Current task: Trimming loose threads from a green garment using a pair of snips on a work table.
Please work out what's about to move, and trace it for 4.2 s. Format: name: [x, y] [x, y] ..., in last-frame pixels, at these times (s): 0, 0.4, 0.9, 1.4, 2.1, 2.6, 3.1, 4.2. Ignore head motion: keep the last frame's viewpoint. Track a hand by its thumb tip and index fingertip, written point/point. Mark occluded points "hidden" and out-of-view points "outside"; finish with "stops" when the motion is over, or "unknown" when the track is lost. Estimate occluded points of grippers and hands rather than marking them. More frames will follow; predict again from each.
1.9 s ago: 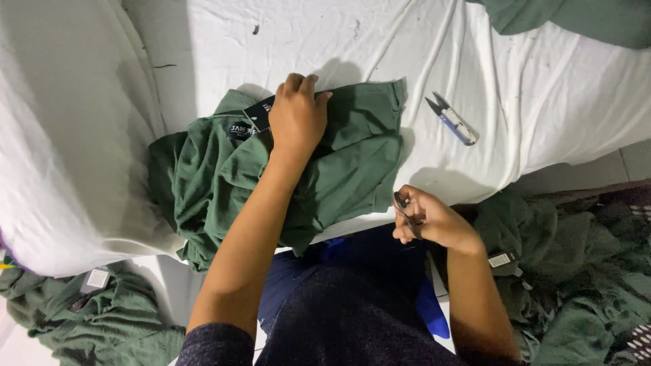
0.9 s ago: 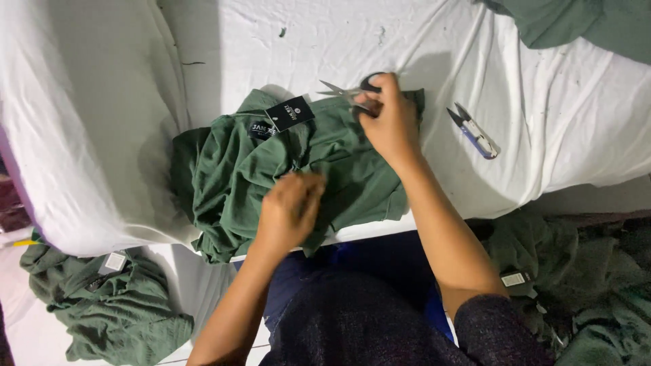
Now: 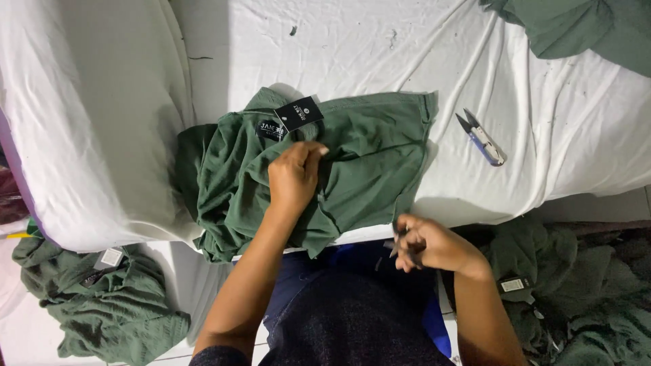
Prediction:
green shirt with black hang tag: [315, 168] [315, 174] [307, 169] [303, 172] [304, 172] [298, 176] [315, 181] [317, 190]
black-handled scissors: [403, 247] [374, 173] [389, 191] [377, 131] [386, 172] [333, 198] [478, 178] [275, 149]
left hand: [324, 147]/[323, 151] [328, 127]/[325, 129] [345, 249]/[339, 252] [324, 184]/[314, 170] [316, 232]/[303, 244] [258, 213]/[244, 198] [230, 232]/[221, 219] [203, 210]/[195, 208]
right hand: [396, 264]/[390, 237] [361, 181]/[387, 159] [367, 198]/[383, 174] [385, 139]/[398, 124] [366, 173]/[392, 159] [316, 207]/[335, 183] [464, 175]/[485, 176] [296, 158]/[291, 134]

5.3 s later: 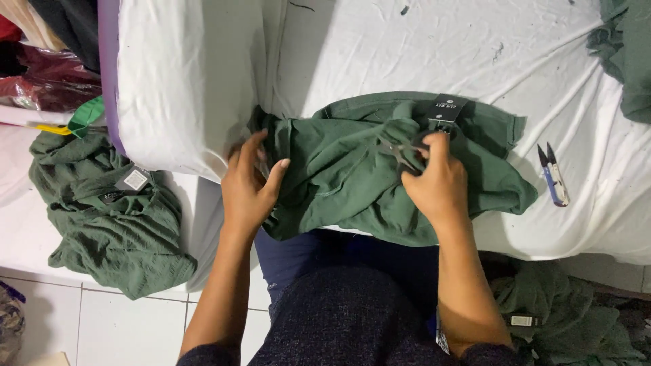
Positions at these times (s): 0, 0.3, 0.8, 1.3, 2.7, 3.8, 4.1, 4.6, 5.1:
black-handled scissors: [402, 153] [421, 192] [395, 130] [397, 111] [446, 168] [408, 141] [389, 111] [370, 100] [439, 177]
left hand: [287, 160]/[266, 135] [303, 149]/[290, 122] [354, 228]/[347, 226] [339, 141]/[343, 129] [338, 155]/[341, 145] [372, 108]/[371, 112] [344, 167]/[339, 170] [318, 231]/[309, 224] [280, 116]/[274, 103]
right hand: [410, 172]/[425, 145] [424, 199]/[441, 179] [375, 130]/[403, 116] [391, 127]/[407, 108] [412, 178]/[439, 165] [404, 148]/[424, 139] [391, 127]/[405, 108] [382, 116]/[387, 92] [407, 186]/[426, 176]

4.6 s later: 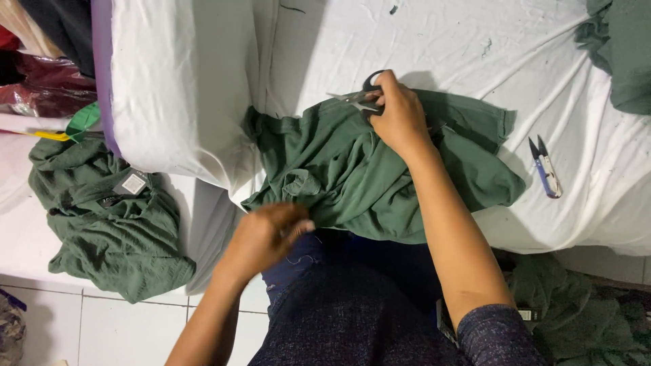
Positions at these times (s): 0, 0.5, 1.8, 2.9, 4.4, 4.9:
black-handled scissors: [361, 98] [429, 168] [323, 194] [313, 163] [413, 221] [462, 156]
left hand: [312, 226]/[304, 220] [273, 115]/[266, 103] [299, 247]/[287, 252] [272, 170]/[259, 151] [314, 126]/[313, 122] [285, 176]/[282, 184]
right hand: [374, 113]/[378, 88] [399, 178]/[416, 169] [324, 192]/[332, 176] [332, 161]/[333, 151] [394, 223]/[396, 207] [437, 157]/[474, 143]

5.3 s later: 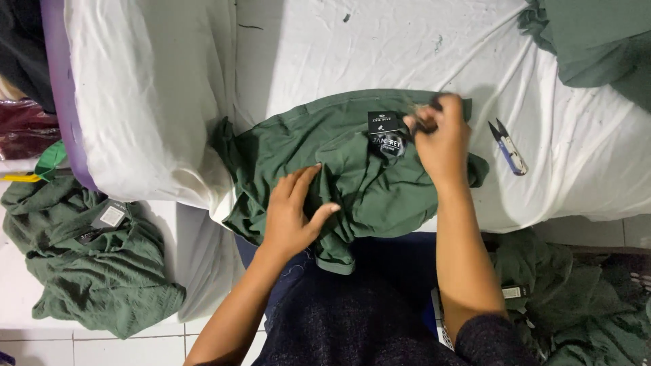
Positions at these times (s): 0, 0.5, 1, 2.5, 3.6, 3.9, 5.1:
green shirt with black hang tag: [351, 168] [353, 172] [350, 167] [351, 149] [336, 104] [343, 128] [340, 136]
black-handled scissors: [423, 114] [430, 98] [445, 183] [369, 174] [440, 137] [466, 124] [412, 196]
left hand: [336, 201]/[315, 164] [340, 127]/[331, 102] [339, 106]/[336, 105] [264, 144]/[252, 124] [207, 50]/[204, 15] [235, 167]/[248, 152] [317, 184]/[315, 174]
right hand: [402, 121]/[425, 106] [410, 104]/[430, 90] [418, 180]/[442, 172] [373, 175]/[383, 165] [459, 29]/outside [453, 124]/[479, 106] [385, 195]/[414, 167]

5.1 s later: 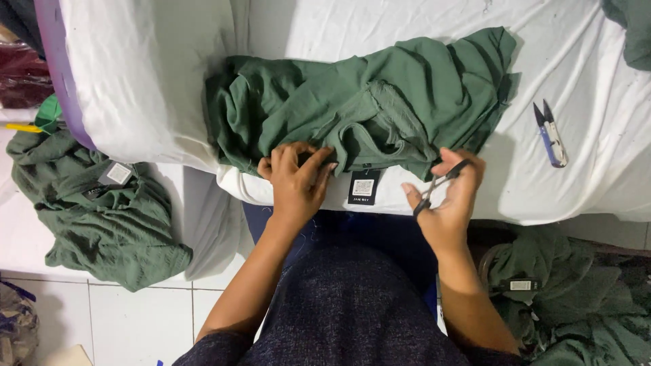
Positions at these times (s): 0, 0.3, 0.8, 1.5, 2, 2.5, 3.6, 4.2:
black-handled scissors: [435, 185] [428, 194] [429, 165] [457, 165] [449, 167] [407, 98] [411, 96] [403, 125]
left hand: [330, 162]/[329, 151] [325, 165]/[328, 168] [337, 205]/[324, 203] [336, 181]/[339, 178] [327, 119]/[326, 114] [324, 237]/[312, 245] [315, 209]/[309, 215] [367, 133]/[360, 119]
right hand: [404, 181]/[442, 153] [392, 188]/[432, 152] [406, 157]/[430, 147] [421, 159]/[466, 116] [407, 163]/[437, 144] [391, 106]/[415, 93] [392, 114]/[417, 103] [391, 134]/[415, 123]

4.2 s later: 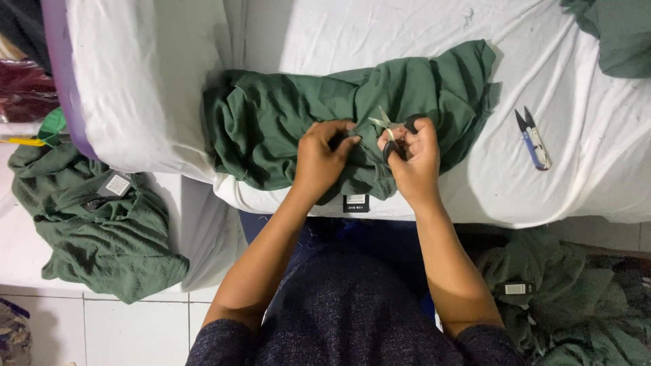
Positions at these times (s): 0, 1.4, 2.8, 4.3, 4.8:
green shirt with black hang tag: [351, 120] [345, 128] [353, 93] [358, 108] [373, 70]
black-handled scissors: [392, 131] [316, 168] [363, 100] [373, 200] [374, 81]
left hand: [358, 139]/[351, 126] [237, 179]/[228, 172] [259, 123]/[250, 119] [293, 171]/[281, 148] [293, 96]/[285, 78]
right hand: [381, 140]/[403, 129] [289, 170]/[308, 160] [367, 98]/[369, 89] [362, 199]/[373, 185] [378, 82]/[388, 62]

